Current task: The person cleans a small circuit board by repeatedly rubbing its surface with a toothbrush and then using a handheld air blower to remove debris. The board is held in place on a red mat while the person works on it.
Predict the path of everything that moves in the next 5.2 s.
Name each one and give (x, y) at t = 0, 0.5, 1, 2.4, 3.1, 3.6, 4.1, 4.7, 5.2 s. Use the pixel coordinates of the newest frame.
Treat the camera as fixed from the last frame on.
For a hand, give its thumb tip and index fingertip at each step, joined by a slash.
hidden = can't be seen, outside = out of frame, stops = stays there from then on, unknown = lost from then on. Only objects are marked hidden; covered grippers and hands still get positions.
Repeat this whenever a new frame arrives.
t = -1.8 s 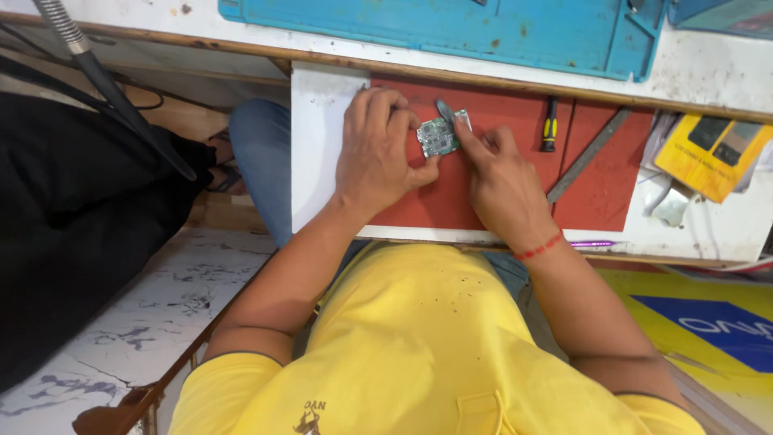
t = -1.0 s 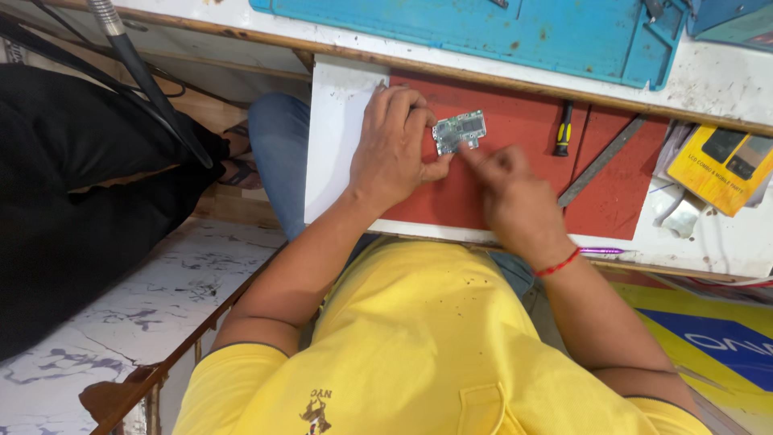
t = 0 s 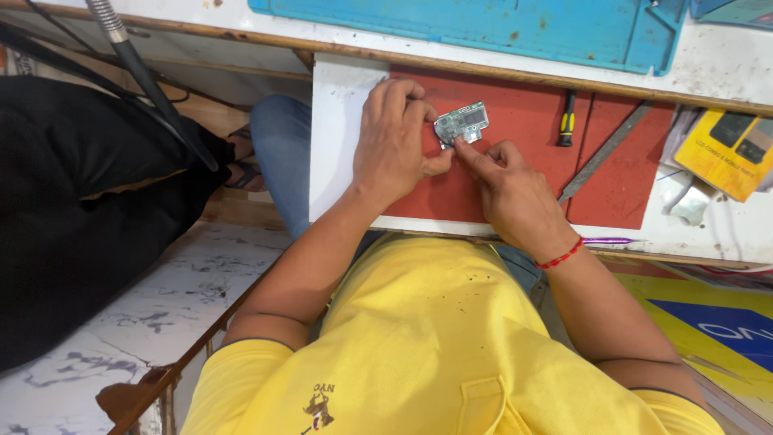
purple and grey toothbrush: (452, 137) (452, 132) (458, 132) (464, 138) (458, 137) (462, 132) (464, 121) (453, 140) (452, 145)

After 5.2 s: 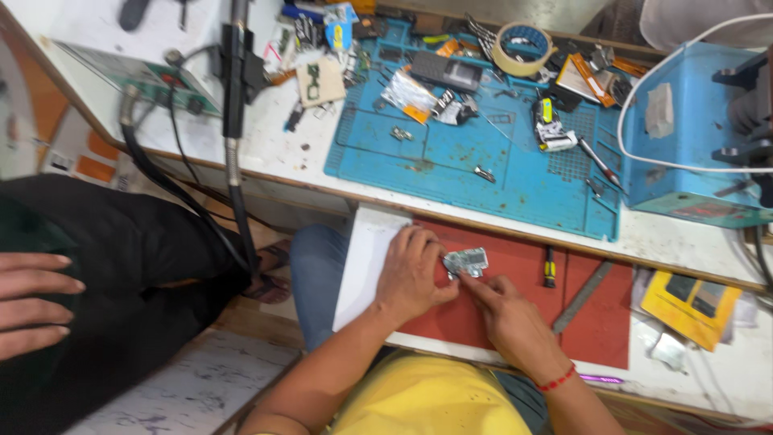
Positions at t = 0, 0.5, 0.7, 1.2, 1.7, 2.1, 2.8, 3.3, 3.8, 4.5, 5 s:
purple and grey toothbrush: (458, 269) (461, 269) (471, 258) (479, 252) (482, 245) (461, 261) (465, 253) (456, 248) (485, 242) (482, 244) (472, 250)
right hand: (486, 304)/(466, 274) (488, 302)/(465, 270) (496, 292)/(477, 261) (498, 289)/(484, 257) (498, 278)/(487, 253) (489, 296)/(466, 266) (492, 288)/(469, 256) (482, 288)/(463, 255) (504, 281)/(489, 249) (502, 283)/(484, 253) (497, 286)/(476, 254)

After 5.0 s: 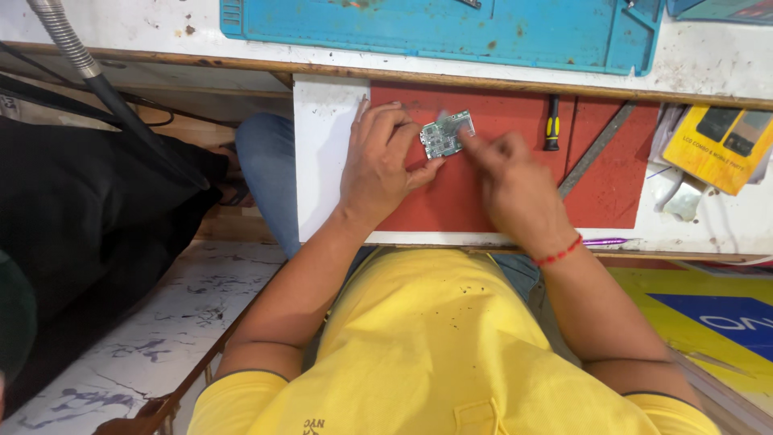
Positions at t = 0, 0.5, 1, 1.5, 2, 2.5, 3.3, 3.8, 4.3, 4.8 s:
purple and grey toothbrush: (457, 130) (443, 139) (444, 134) (450, 138) (443, 146) (437, 149) (445, 148) stops
right hand: (490, 172)/(462, 135) (480, 183)/(450, 143) (478, 172)/(448, 140) (488, 180)/(455, 142) (483, 184)/(451, 150) (479, 186)/(446, 151) (486, 189)/(454, 152) (485, 191)/(457, 155) (487, 186)/(458, 149) (489, 181)/(453, 146)

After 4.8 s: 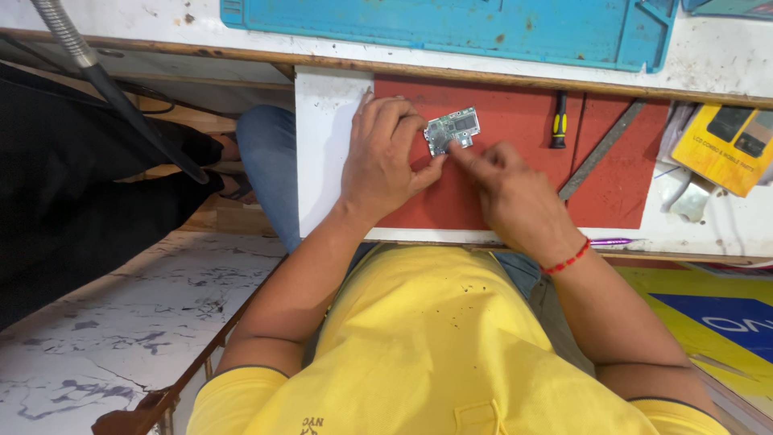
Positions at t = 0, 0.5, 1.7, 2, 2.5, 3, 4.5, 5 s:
purple and grey toothbrush: (447, 143) (458, 129) (465, 117) (463, 128) (468, 113) (468, 113) (458, 142) (460, 145)
right hand: (490, 178)/(453, 142) (497, 174)/(464, 132) (490, 159)/(472, 125) (497, 172)/(470, 134) (494, 161)/(477, 126) (496, 161)/(475, 124) (501, 182)/(466, 148) (498, 184)/(464, 144)

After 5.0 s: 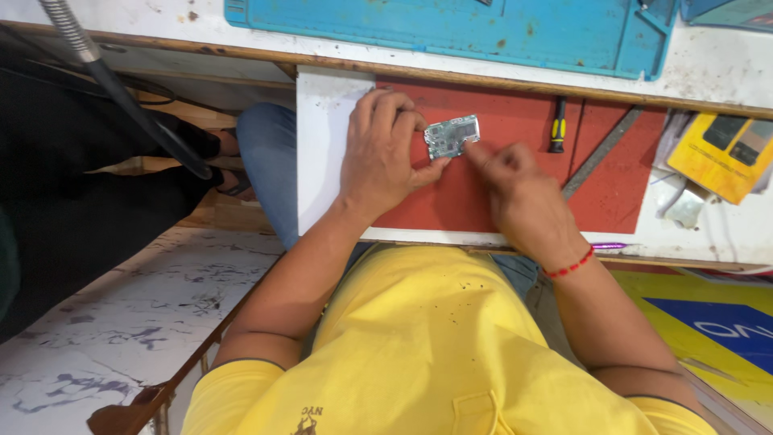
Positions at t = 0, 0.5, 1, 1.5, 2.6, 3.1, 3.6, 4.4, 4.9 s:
purple and grey toothbrush: (461, 144) (466, 125) (482, 107) (477, 109) (457, 134) (462, 125) (470, 120) (464, 129) (462, 126)
right hand: (500, 183)/(466, 143) (497, 171)/(473, 135) (509, 157)/(489, 123) (504, 157)/(484, 121) (495, 174)/(464, 135) (497, 170)/(468, 130) (498, 166)/(478, 131) (500, 171)/(469, 132) (498, 165)/(467, 129)

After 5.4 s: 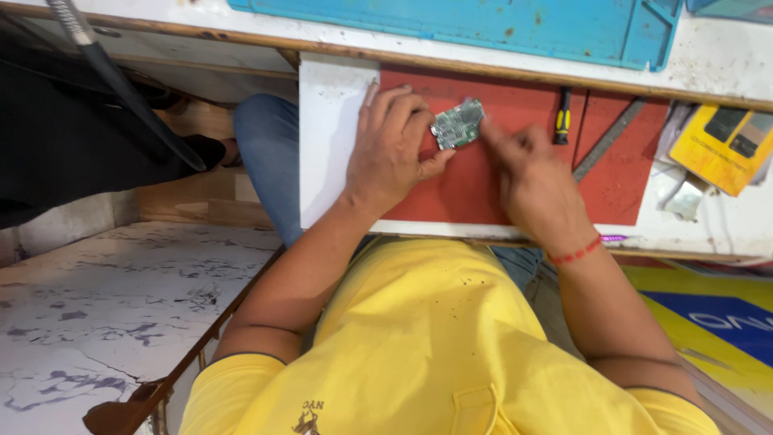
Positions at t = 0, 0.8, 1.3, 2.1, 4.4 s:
small green circuit board: (458, 124) (459, 125) (458, 126) (463, 123) (452, 141)
purple and grey toothbrush: (478, 118) (473, 133) (468, 109) (457, 135) (539, 154)
left hand: (448, 155)/(433, 118) (446, 157)/(433, 118) (447, 154)/(432, 121) (448, 151)/(432, 119) outside
right hand: (508, 169)/(484, 126) (509, 177)/(479, 134) (498, 159)/(476, 120) (500, 184)/(466, 140) (530, 165)/(541, 142)

